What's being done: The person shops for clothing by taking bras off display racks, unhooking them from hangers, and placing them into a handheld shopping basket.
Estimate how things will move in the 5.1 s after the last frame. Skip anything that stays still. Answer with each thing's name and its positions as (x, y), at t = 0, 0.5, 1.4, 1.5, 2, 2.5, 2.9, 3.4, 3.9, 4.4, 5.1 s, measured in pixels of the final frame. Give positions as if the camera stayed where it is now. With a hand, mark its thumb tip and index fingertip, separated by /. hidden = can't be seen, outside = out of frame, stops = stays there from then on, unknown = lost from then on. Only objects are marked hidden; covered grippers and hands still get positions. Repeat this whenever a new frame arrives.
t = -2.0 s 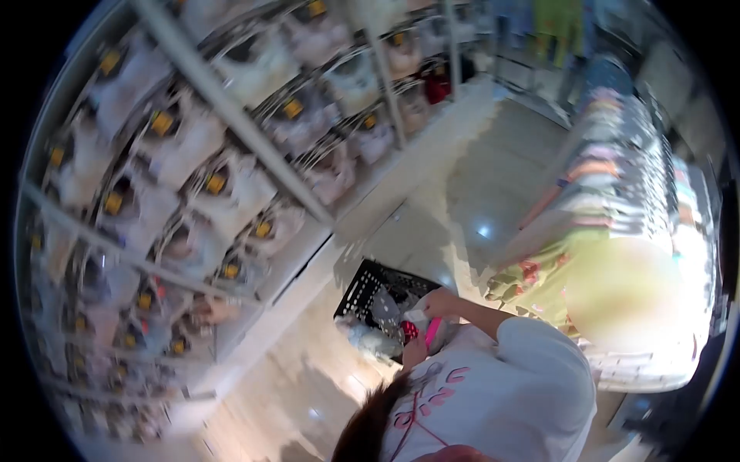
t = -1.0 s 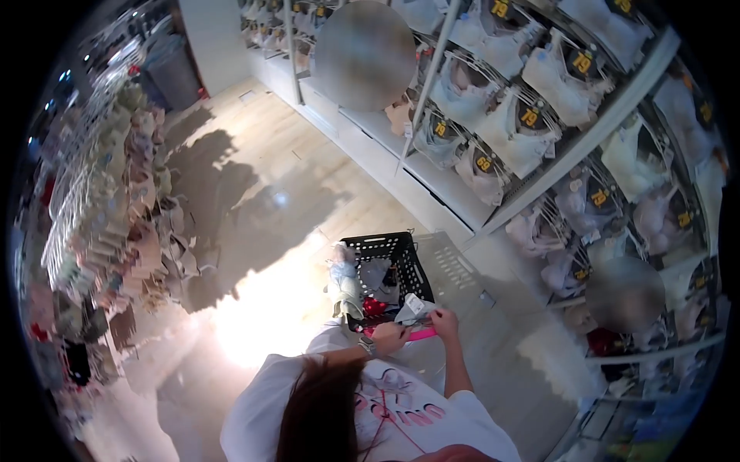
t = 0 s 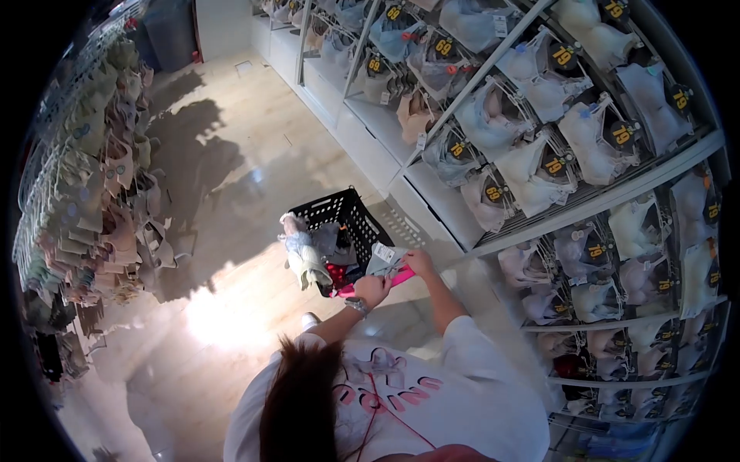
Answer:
black shopping basket cart with pink handle: (345, 240) (322, 187) (282, 107) (276, 103) (263, 88) (259, 70) (249, 59) (228, 53) (228, 39) (227, 26) (215, 22)
gray bra with white tag: (384, 261) (357, 206) (305, 118) (300, 113) (286, 96) (281, 73) (271, 59) (252, 47) (241, 40) (233, 29) (222, 24)
left hand: (389, 278)/(380, 285) (359, 210)/(351, 222) (296, 120)/(292, 130) (291, 114)/(287, 124) (280, 92)/(276, 103) (276, 70)/(273, 78) (266, 57)/(264, 65) (246, 44)/(244, 51) (233, 36)/(232, 42) (225, 29)/(223, 34) (216, 23)/(214, 28)
right hand: (404, 257)/(403, 260) (378, 205)/(377, 207) (315, 113)/(317, 117) (312, 110)/(313, 114) (301, 95)/(304, 98) (294, 73)/(296, 76) (281, 59)/(282, 60) (262, 50)/(263, 52) (253, 41)/(250, 43) (239, 29)/(237, 30) (230, 24)/(231, 24)

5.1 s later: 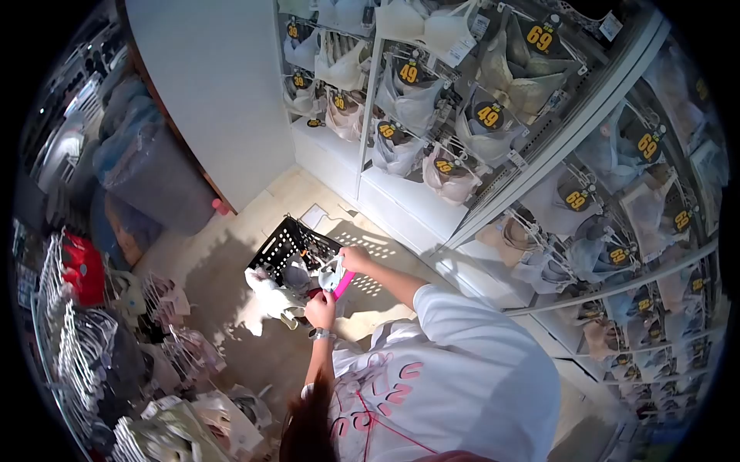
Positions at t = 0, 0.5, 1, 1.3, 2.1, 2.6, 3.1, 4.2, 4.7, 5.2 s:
black shopping basket cart with pink handle: (296, 263) (272, 235) (277, 200) (267, 191) (242, 187) (239, 188) (236, 191) (239, 210) (261, 265) (258, 288)
gray bra with white tag: (331, 275) (299, 250) (281, 224) (273, 217) (263, 206) (262, 206) (263, 207) (256, 234) (213, 276) (197, 270)
left hand: (326, 291)/(326, 300) (290, 264)/(291, 274) (266, 243)/(267, 246) (258, 233)/(261, 235) (257, 223)/(259, 228) (258, 220)/(255, 224) (259, 225)/(255, 225) (235, 239)/(240, 243) (200, 259)/(204, 262) (194, 238)/(196, 244)
right hand: (344, 262)/(341, 257) (314, 244)/(313, 239) (288, 220)/(287, 218) (278, 211)/(277, 207) (270, 198)/(274, 194) (269, 195)/(272, 192) (270, 198)/(273, 196) (267, 229)/(271, 226) (222, 291)/(231, 290) (190, 275)/(198, 275)

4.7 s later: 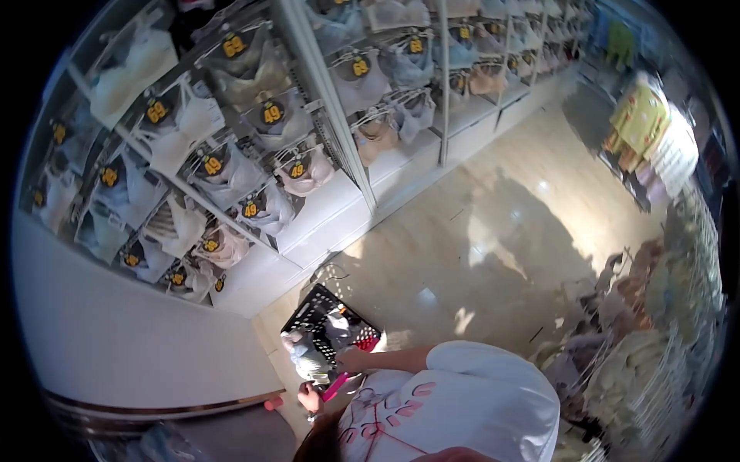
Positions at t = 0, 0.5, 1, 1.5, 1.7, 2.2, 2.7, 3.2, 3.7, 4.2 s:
black shopping basket cart with pink handle: (328, 333) (347, 341) (366, 330) (413, 294) (441, 272) (490, 205) (503, 160) (502, 132) (522, 123) (542, 124)
gray bra with white tag: (325, 377) (316, 390) (305, 374) (348, 325) (378, 301) (458, 192) (502, 146) (498, 139) (520, 130) (537, 128)
left hand: (308, 383)/(312, 382) (289, 382)/(294, 384) (291, 339)/(296, 343) (338, 272)/(343, 277) (371, 249)/(373, 253) (457, 146)/(460, 149) (499, 107)/(502, 111) (506, 131)/(504, 135) (520, 124)/(515, 127) (530, 118)/(526, 119)
right hand: (339, 371)/(342, 365) (318, 395)/(320, 390) (319, 382)/(324, 376) (358, 330)/(362, 321) (391, 301)/(395, 296) (469, 223)/(472, 215) (500, 182)/(500, 179) (510, 163)/(512, 160) (519, 150)/(519, 147) (530, 140)/(528, 137)

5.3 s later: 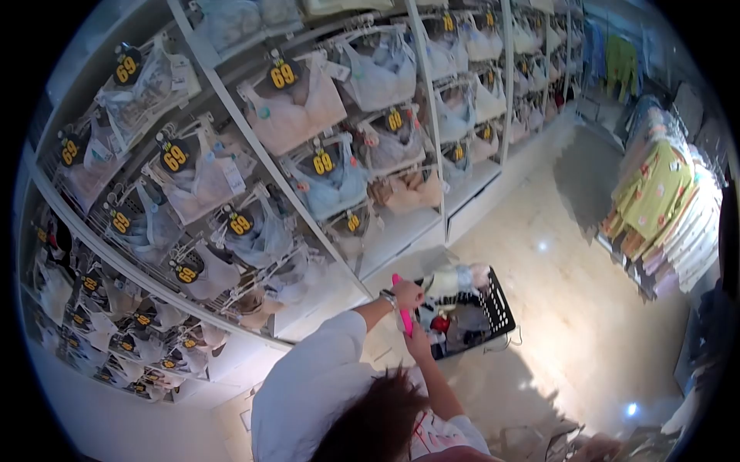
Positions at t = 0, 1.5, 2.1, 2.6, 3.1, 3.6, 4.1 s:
black shopping basket cart with pink handle: (462, 311) (593, 238) (602, 187) (609, 169) (614, 153) (611, 128) (604, 117)
gray bra with white tag: (415, 319) (583, 245) (600, 195) (607, 177) (613, 159) (620, 130) (620, 110)
left hand: (421, 300)/(416, 299) (575, 235)/(569, 237) (597, 186)/(592, 189) (603, 170)/(598, 173) (607, 148)/(606, 149) (607, 128)/(605, 120) (607, 124)/(607, 115)
right hand: (404, 332)/(411, 326) (575, 260)/(578, 257) (599, 208)/(601, 207) (608, 185)/(608, 185) (613, 166)/(612, 165) (632, 120)/(631, 121) (628, 95)/(629, 98)

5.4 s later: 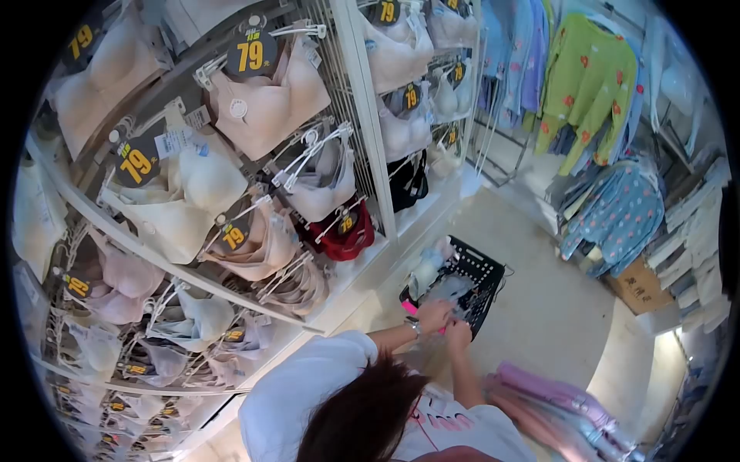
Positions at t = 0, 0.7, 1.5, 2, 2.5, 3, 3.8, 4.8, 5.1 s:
black shopping basket cart with pink handle: (457, 285) (459, 264) (442, 276) (430, 273) (438, 289) (421, 323) (331, 409) outside outside
gray bra with white tag: (452, 301) (462, 312) (489, 288) (484, 258) (472, 248) (448, 268) (344, 363) (244, 444) outside
left hand: (448, 314)/(452, 306) (488, 317)/(484, 319) (459, 290)/(455, 292) (447, 293)/(444, 297) (475, 251)/(471, 255) (470, 248)/(466, 251) (353, 353)/(349, 356) (241, 446)/(246, 450) outside
right hand: (452, 316)/(452, 318) (487, 308)/(486, 307) (510, 268)/(506, 270) (493, 237)/(494, 240) (469, 225)/(469, 227) (442, 249)/(443, 248) (323, 360)/(326, 355) (229, 443)/(231, 440) (222, 458)/(224, 455)

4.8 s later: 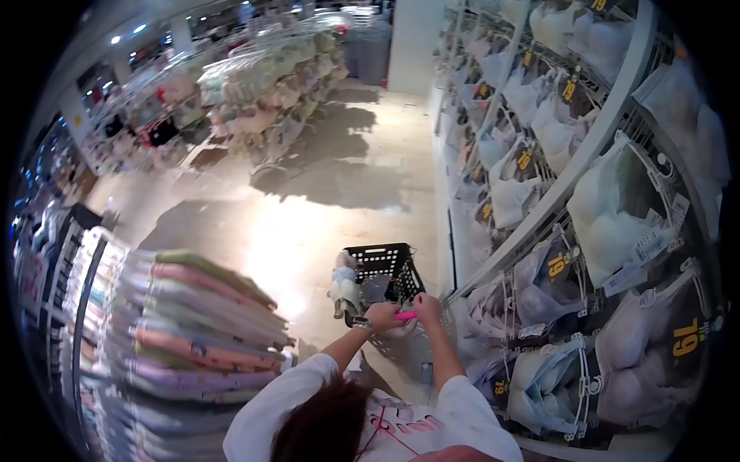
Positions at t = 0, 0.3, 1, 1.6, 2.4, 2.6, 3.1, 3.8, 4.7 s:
black shopping basket cart with pink handle: (384, 281) (372, 241) (389, 165) (374, 132) (363, 102) (369, 96) (369, 86) (369, 73) (381, 63)
gray bra with white tag: (404, 318) (392, 272) (392, 185) (383, 146) (365, 111) (365, 104) (365, 94) (370, 78) (382, 69)
left hand: (405, 321)/(397, 315) (396, 275)/(386, 270) (393, 187)/(387, 183) (383, 148)/(379, 147) (365, 113)/(362, 113) (363, 106)/(362, 105) (362, 95)/(359, 94) (368, 78)/(367, 78) (385, 64)/(383, 68)
right hand: (417, 296)/(419, 299) (408, 258)/(410, 261) (400, 176)/(401, 180) (391, 139)/(392, 142) (373, 108)/(374, 110) (370, 103)/(371, 105) (369, 91)/(371, 94) (376, 78)/(377, 80) (390, 68)/(390, 69)

